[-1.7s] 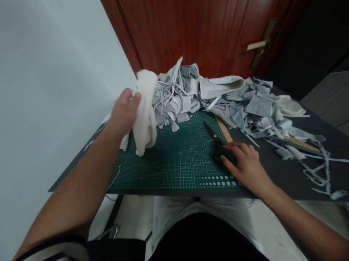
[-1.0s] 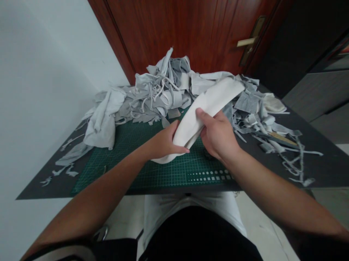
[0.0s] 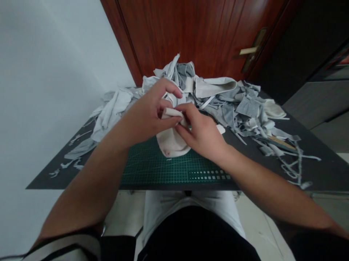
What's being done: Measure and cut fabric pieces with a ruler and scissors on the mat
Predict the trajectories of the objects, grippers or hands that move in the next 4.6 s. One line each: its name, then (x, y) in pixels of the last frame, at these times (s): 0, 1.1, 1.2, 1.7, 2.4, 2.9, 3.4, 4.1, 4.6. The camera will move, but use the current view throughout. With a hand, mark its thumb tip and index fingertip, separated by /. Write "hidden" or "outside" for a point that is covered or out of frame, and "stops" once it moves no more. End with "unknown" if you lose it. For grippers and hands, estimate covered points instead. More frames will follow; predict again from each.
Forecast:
cream tapered fabric piece: (173, 136) (159, 64) (162, 105) (172, 152) (174, 149) (179, 145) (169, 156) (160, 156) (167, 152)
left hand: (180, 123)/(178, 101) (34, 4)/outside (87, 43)/(97, 37) (173, 144)/(175, 134) (166, 137)/(170, 123) (170, 129)/(171, 123) (166, 140)/(167, 131) (152, 137)/(153, 129) (114, 124)/(111, 121)
right hand: (178, 127)/(171, 112) outside (196, 27)/(178, 28) (174, 139)/(169, 132) (178, 163)/(175, 158) (161, 184)/(158, 167) (190, 179)/(187, 162) (157, 131)/(160, 127) (164, 135)/(168, 128)

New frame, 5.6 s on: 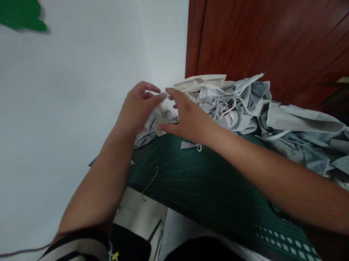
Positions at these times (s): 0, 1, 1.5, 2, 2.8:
large light gray fabric piece: hidden (326, 137) (275, 116) (242, 185) (215, 172)

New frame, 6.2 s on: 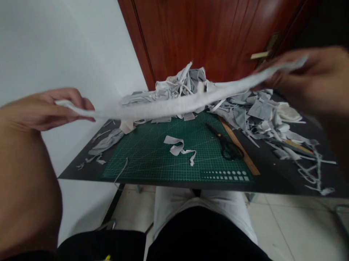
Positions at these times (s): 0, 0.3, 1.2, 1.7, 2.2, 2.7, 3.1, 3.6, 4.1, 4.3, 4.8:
large light gray fabric piece: (177, 106) (177, 149) (182, 156) (182, 159) (186, 160) (185, 160) (183, 160) (179, 161) stops
black scissors: (225, 144) (225, 144) (225, 144) (225, 144) (225, 144) (255, 146) (255, 143) hidden hidden hidden hidden
left hand: (89, 109)/(89, 109) (127, 149)/(131, 143) (181, 128)/(181, 120) (202, 128)/(204, 125) (216, 131)/(216, 126) (220, 135)/(226, 130) (222, 136)/(228, 127) (223, 136)/(226, 131) (223, 136)/(228, 129) (223, 136)/(227, 130) (221, 138)/(226, 131)
right hand: (265, 81)/(255, 88) (223, 179)/(215, 169) (200, 136)/(207, 127) (201, 145)/(210, 134) (225, 152)/(228, 141) (232, 150)/(226, 139) (236, 149)/(231, 144) (216, 118)/(216, 117) (218, 118)/(219, 114) (220, 117)/(221, 116) (218, 120)/(221, 119)

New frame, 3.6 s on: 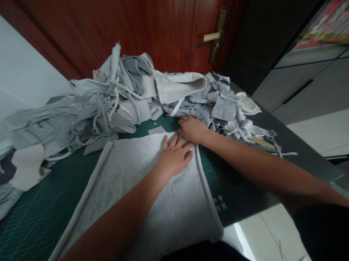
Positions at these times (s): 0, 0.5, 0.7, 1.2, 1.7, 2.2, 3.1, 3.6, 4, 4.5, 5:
wooden ruler: hidden hidden hidden hidden hidden hidden (172, 89) (175, 173) (176, 225) (178, 211) (178, 207)
left hand: (191, 152)/(194, 143) (192, 153)/(195, 141) (192, 153)/(195, 142) (190, 156)/(194, 144) (190, 156)/(194, 144) (190, 156)/(195, 144) (190, 157)/(193, 144) (190, 157)/(196, 145) (160, 136)/(164, 138) (172, 154)/(172, 146) (169, 158)/(177, 146)
right hand: (180, 127)/(180, 125) (182, 127)/(182, 121) (184, 125)/(185, 123) (182, 130)/(186, 127) (183, 130)/(187, 126) (185, 128)/(188, 124) (169, 95)/(169, 82) unknown

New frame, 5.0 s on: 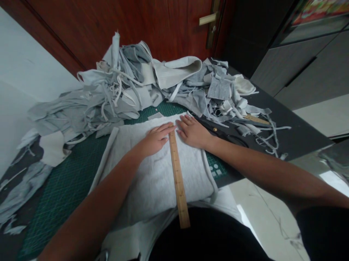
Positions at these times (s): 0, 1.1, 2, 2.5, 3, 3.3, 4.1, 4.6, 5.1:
wooden ruler: (178, 175) (189, 168) (193, 171) (194, 171) (192, 168) stops
left hand: (169, 138)/(176, 127) (175, 130)/(173, 126) (187, 136)/(185, 130) (186, 135)/(186, 128) (186, 135)/(184, 127) (183, 136)/(183, 127) (180, 137)/(176, 125) (179, 137)/(176, 123) (184, 145)/(176, 126)
right hand: (179, 131)/(177, 121) (178, 134)/(179, 121) (153, 112)/(152, 110) (156, 112)/(154, 112) (155, 106)/(153, 107) (174, 115)/(171, 116) (177, 117)/(176, 118) stops

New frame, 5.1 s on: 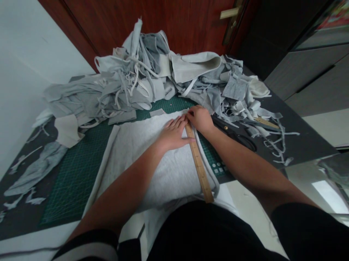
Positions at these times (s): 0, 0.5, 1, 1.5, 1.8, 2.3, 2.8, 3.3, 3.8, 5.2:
left hand: (194, 139)/(187, 121) (194, 142)/(188, 122) (194, 142)/(187, 121) (194, 142)/(188, 122) (194, 142)/(188, 121) (196, 146)/(187, 120) (194, 149)/(189, 120) (195, 150)/(189, 120) stops
right hand: (189, 113)/(188, 114) (189, 113)/(189, 115) (188, 112)/(187, 114) (188, 114)/(188, 115) (189, 113)/(187, 114) (189, 119)/(190, 121) (194, 135)/(194, 136) (196, 140)/(196, 141) (197, 142)/(198, 143) (197, 144)/(196, 144)

